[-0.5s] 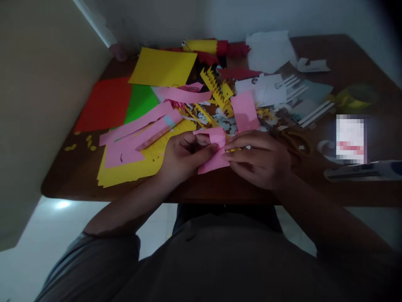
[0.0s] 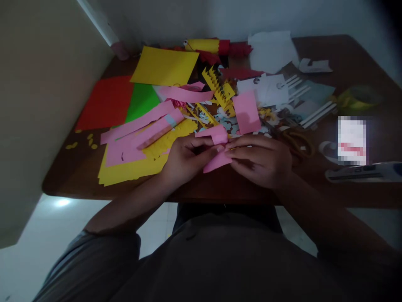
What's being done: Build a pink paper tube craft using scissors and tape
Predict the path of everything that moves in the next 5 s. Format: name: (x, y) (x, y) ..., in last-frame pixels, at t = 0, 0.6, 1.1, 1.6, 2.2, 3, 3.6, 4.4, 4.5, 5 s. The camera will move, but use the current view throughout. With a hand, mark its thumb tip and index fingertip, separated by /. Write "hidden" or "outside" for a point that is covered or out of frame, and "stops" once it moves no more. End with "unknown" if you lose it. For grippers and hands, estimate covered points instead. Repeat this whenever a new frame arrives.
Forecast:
short pink paper cap: (216, 148) (219, 149) (218, 148) (223, 143) (226, 137) (221, 140) (218, 142) (218, 147) stops
right hand: (230, 156)/(224, 158) (234, 152)/(225, 153) (234, 152)/(226, 153) (235, 142)/(234, 142) (239, 139)/(239, 141) (235, 138)/(237, 142) (233, 143)/(234, 146) (231, 148)/(231, 147) (231, 150)/(230, 148) (235, 151)/(238, 151)

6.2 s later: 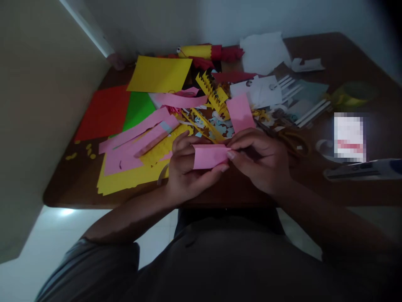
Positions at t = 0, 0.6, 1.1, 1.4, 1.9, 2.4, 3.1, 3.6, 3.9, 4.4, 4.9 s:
short pink paper cap: (210, 156) (212, 157) (213, 155) (215, 152) (210, 146) (212, 148) (216, 148) (219, 149) (215, 146) (210, 146) (213, 144)
left hand: (226, 167)/(223, 160) (223, 164)/(217, 167) (222, 166)/(217, 168) (224, 167)/(223, 163) (213, 149)/(212, 154) (219, 151)/(222, 145) (206, 136)/(221, 146) (221, 162)/(223, 157) (218, 155)/(214, 156) (221, 158)/(213, 160) (211, 145)/(214, 151)
right hand: (227, 151)/(230, 154) (225, 156)/(230, 155) (229, 149)/(224, 134) (222, 162)/(216, 137) (222, 159)/(218, 129) (217, 163)/(213, 134) (219, 164)/(219, 132) (222, 163)/(219, 134) (220, 163)/(219, 131) (220, 163)/(216, 132) (224, 157)/(222, 131)

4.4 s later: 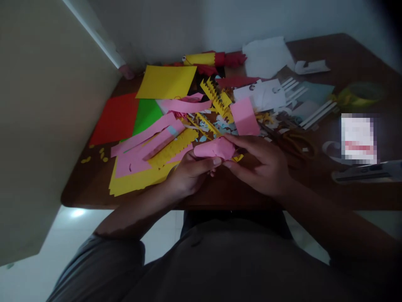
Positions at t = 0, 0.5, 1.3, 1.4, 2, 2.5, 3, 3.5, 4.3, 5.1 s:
short pink paper cap: (215, 148) (218, 147) (218, 148) (218, 148) (225, 139) (235, 134) (239, 128) (236, 132) (229, 138) (231, 143)
long pink paper tube with blue band: (165, 140) (165, 140) (165, 140) (165, 140) (165, 140) (165, 136) (187, 139) (194, 144) (197, 147) (202, 151)
left hand: (226, 160)/(218, 162) (216, 147)/(218, 153) (228, 161)/(224, 154) (229, 162)/(225, 156) (217, 151)/(213, 146) (178, 137)/(168, 128) (196, 144)/(197, 125) (206, 149)/(206, 129) (207, 152)/(209, 134) (215, 163)/(220, 135)
right hand: (225, 165)/(221, 135) (229, 159)/(226, 134) (229, 151)/(228, 137) (226, 153)/(226, 138) (230, 149)/(230, 129) (245, 129)/(242, 123) (247, 123)/(246, 123) (244, 128)/(243, 128) (238, 136)/(237, 125) (230, 161)/(231, 125)

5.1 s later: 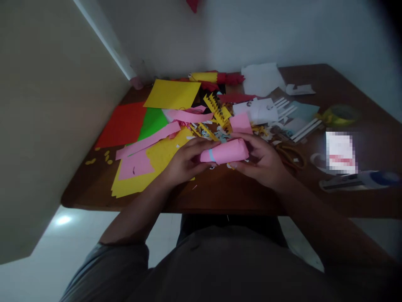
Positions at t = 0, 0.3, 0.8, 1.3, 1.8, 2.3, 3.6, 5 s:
short pink paper cap: (231, 151) (233, 151) (256, 152) (254, 150) (254, 150) (251, 147) (238, 161) (203, 175)
long pink paper tube with blue band: (206, 156) (208, 158) (223, 175) (220, 177) (221, 176) (215, 179) (180, 146) (171, 154)
left hand: (216, 168)/(221, 143) (216, 170)/(224, 145) (228, 175)/(234, 166) (226, 173)/(234, 161) (227, 173)/(235, 163) (224, 165)/(229, 160) (197, 144)/(192, 126) (184, 192)/(192, 162)
right hand: (229, 166)/(231, 135) (228, 170)/(233, 130) (235, 167)/(234, 152) (237, 161)/(236, 151) (238, 161)/(237, 152) (237, 163)/(231, 151) (230, 184)/(229, 171) (275, 156)/(284, 152)

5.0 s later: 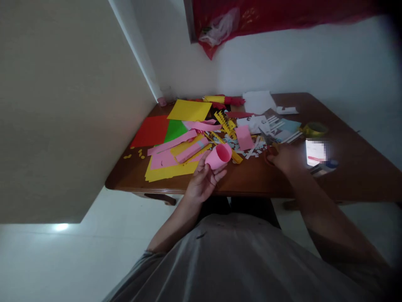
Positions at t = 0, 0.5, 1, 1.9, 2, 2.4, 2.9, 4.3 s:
short pink paper cap: (219, 157) (218, 161) (223, 163) (227, 164) (227, 165) (226, 167) (227, 170) (230, 171)
orange-handled scissors: (271, 153) (266, 183) (260, 186) (264, 185) (265, 185) (268, 186) stops
left hand: (208, 163)/(210, 151) (214, 173)/(204, 163) (221, 178)/(209, 167) (224, 179)/(212, 167) (224, 181)/(211, 168) (220, 185)/(210, 168) (219, 186)/(211, 170) (217, 177)/(217, 166)
right hand: (268, 155)/(275, 153) (255, 191)/(262, 178) (250, 201)/(264, 193) unknown

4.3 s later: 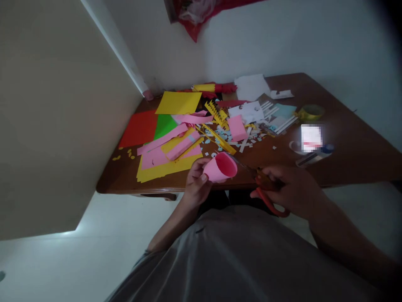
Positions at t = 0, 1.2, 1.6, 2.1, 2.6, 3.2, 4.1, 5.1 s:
short pink paper cap: (220, 168) (223, 169) (222, 168) (220, 169) (210, 162) (218, 154) hidden (235, 134)
long pink paper tube with blue band: (183, 146) (183, 146) (183, 146) (183, 146) (183, 146) (183, 146) (207, 141) (221, 148)
left hand: (206, 175)/(207, 162) (209, 173)/(211, 163) (209, 171)/(214, 162) (206, 167)/(215, 159) (207, 169)/(201, 159) (220, 163)/(208, 135) (205, 150)/(205, 136) (226, 159)/(223, 136)

